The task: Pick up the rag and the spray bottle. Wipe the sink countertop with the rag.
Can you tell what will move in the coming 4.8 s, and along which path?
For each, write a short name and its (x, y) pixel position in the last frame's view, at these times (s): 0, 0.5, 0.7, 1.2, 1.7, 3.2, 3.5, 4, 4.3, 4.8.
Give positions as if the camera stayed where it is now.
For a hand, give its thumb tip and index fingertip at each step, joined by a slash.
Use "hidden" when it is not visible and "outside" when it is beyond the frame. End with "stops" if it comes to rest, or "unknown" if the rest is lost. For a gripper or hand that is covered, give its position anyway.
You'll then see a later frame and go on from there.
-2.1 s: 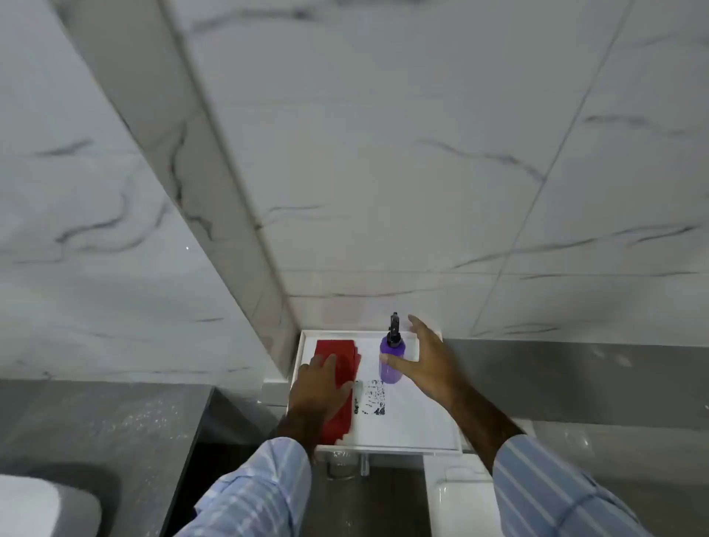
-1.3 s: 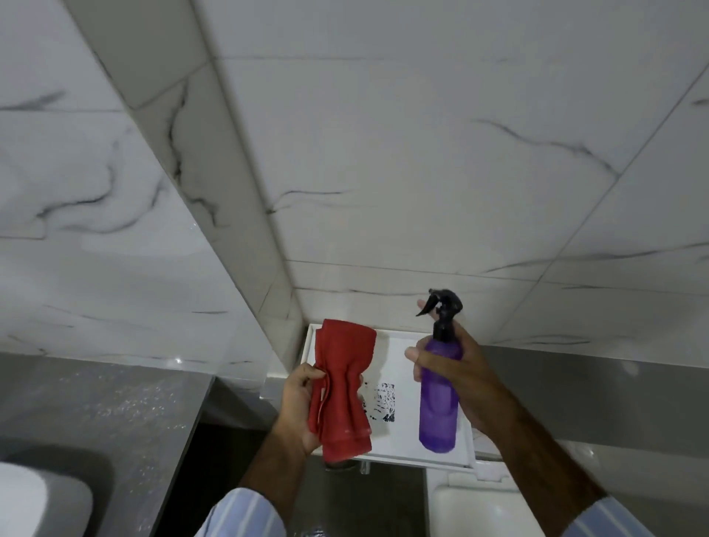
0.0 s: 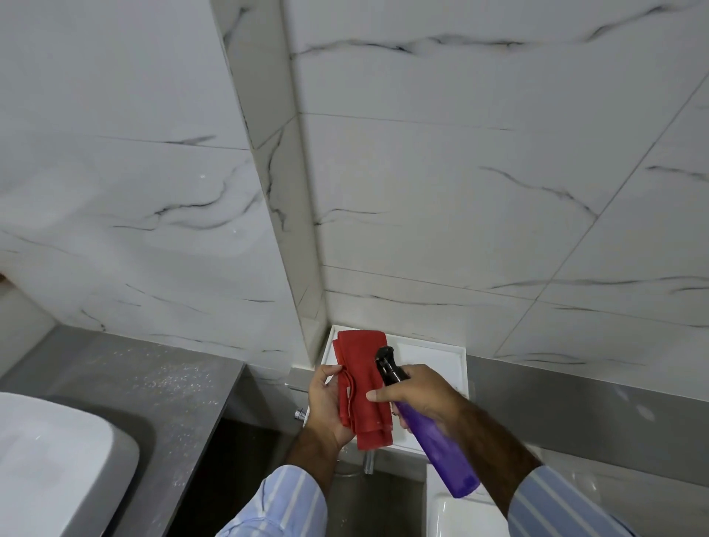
red rag: (363, 389) (349, 396) (345, 401) (311, 413) (132, 370) (67, 372) (133, 362) (120, 354) (186, 369) (199, 371)
purple spray bottle: (430, 428) (406, 370) (405, 370) (395, 369) hidden hidden hidden hidden hidden hidden
left hand: (347, 367)/(373, 365) (335, 376)/(360, 374) (330, 382)/(358, 382) (303, 399)/(328, 393) (111, 382)/(130, 377) (3, 387)/outside (3, 385)/outside (5, 389)/outside stops
right hand: (369, 399)/(380, 393) (398, 353)/(395, 346) (396, 352)/(396, 343) (369, 402)/(364, 421) (159, 333)/(161, 326) (66, 383)/(64, 368) (122, 378)/(131, 356) (114, 369)/(114, 349) (176, 389)/(184, 363) (197, 388)/(198, 364)

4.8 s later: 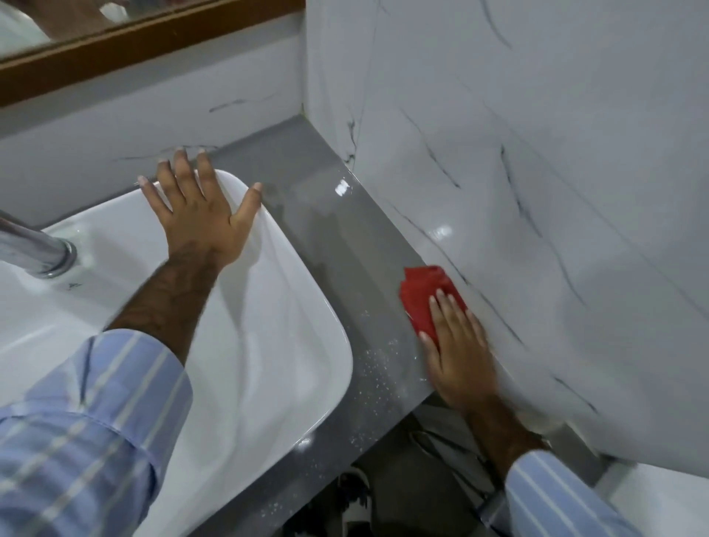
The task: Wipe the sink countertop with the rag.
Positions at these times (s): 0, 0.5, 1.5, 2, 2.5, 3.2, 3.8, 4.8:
red rag: (435, 313) (426, 297) (354, 417) (259, 501) (202, 536) outside outside outside
left hand: (255, 187)/(196, 159) (254, 202)/(196, 173) outside/(22, 520) outside outside outside unknown
right hand: (425, 336)/(437, 300) (409, 307)/(424, 276) (320, 428)/(342, 378) (237, 535)/(254, 474) outside/(207, 508) outside outside outside

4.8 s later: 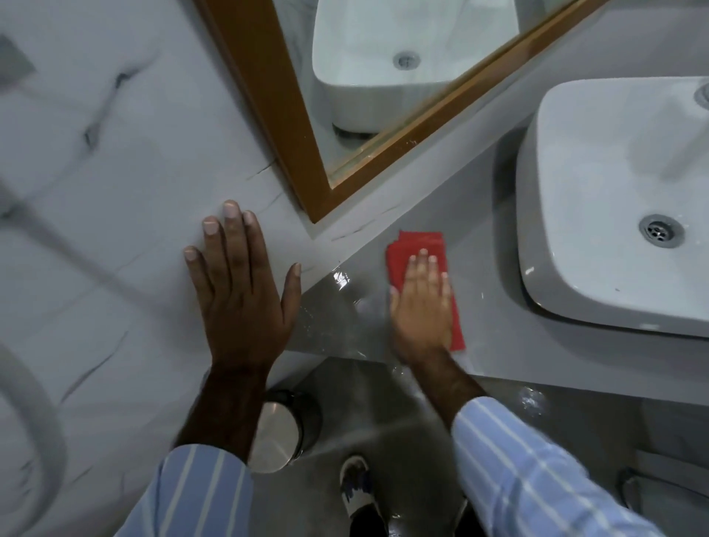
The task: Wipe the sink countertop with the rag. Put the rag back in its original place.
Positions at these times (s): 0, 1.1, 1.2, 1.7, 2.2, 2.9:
red rag: (423, 286) (505, 325) (456, 303) (459, 341) (496, 367) outside
left hand: (291, 260)/(237, 214) (252, 275)/(184, 234) (252, 276)/(184, 236) (373, 318)/(347, 274) (467, 339)/(449, 342) outside
right hand: (391, 286)/(417, 257) (477, 321)/(505, 298) (424, 303)/(451, 278) (471, 347)/(468, 309) (539, 386)/(548, 381) outside

